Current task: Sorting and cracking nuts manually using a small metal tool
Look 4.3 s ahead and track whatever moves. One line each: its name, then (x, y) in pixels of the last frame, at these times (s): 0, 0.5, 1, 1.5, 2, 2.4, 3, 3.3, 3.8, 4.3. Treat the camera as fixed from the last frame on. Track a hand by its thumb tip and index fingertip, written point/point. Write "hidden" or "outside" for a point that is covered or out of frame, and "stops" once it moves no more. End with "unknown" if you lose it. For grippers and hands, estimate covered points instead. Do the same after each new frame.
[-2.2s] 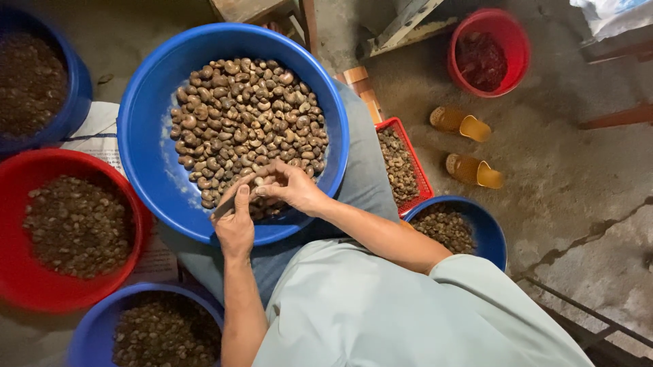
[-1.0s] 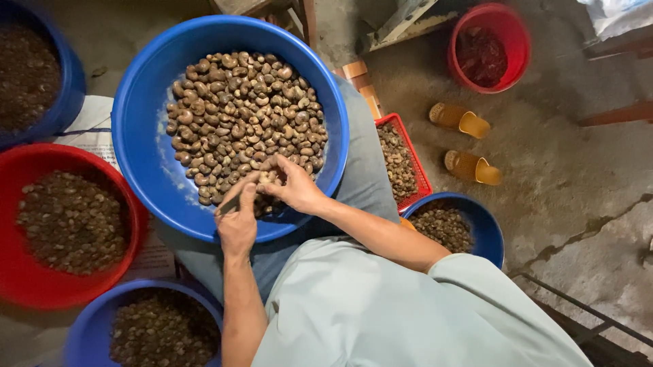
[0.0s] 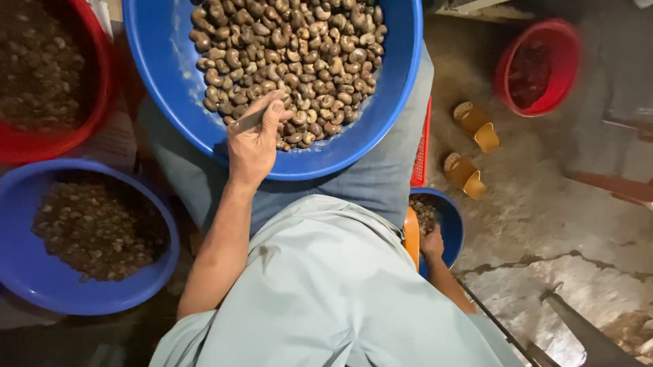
cashew nut: hidden hidden hidden (332, 52) (301, 103) (300, 103) (304, 111) stops
left hand: (279, 107)/(285, 95) (275, 100)/(279, 84) (275, 99)/(282, 88) (271, 100)/(281, 86) (287, 106)/(298, 97) (287, 106)/(296, 97) (288, 106)/(295, 98) (291, 106)/(299, 100) (285, 105)/(293, 97) (285, 106)/(295, 96)
right hand: (416, 225)/(433, 222) (385, 63)/(385, 42) (356, 19)/(358, 16) (322, 61)/(326, 52) (298, 108)/(298, 89) stops

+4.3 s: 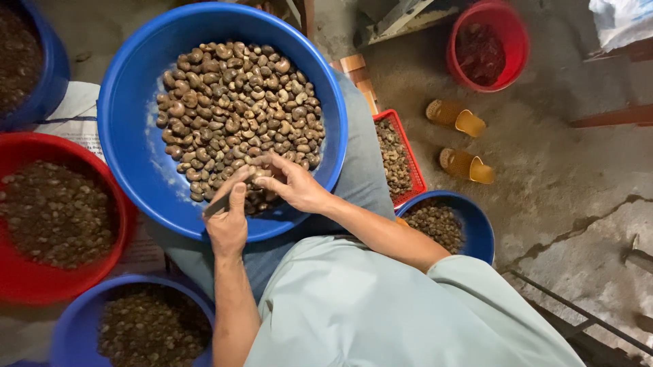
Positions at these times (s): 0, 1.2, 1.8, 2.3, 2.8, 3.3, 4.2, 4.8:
cashew nut: hidden hidden hidden hidden hidden (262, 152) (257, 175) (255, 175)
right hand: (259, 178)/(254, 160) (262, 176)/(253, 175) (410, 169)/(414, 168) (443, 211)/(451, 211) (274, 119)/(270, 107) (258, 161)/(267, 147) (260, 177)/(260, 168) (259, 181)/(261, 167)

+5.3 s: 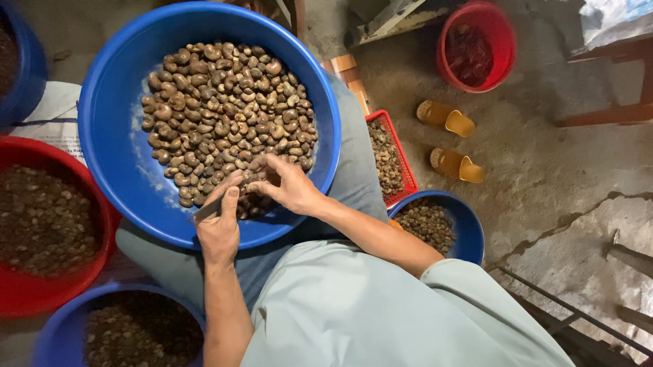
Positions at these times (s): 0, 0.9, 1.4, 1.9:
right hand: (250, 185)/(250, 164) (250, 185)/(248, 168) (255, 180)/(250, 176) (256, 180)/(247, 181)

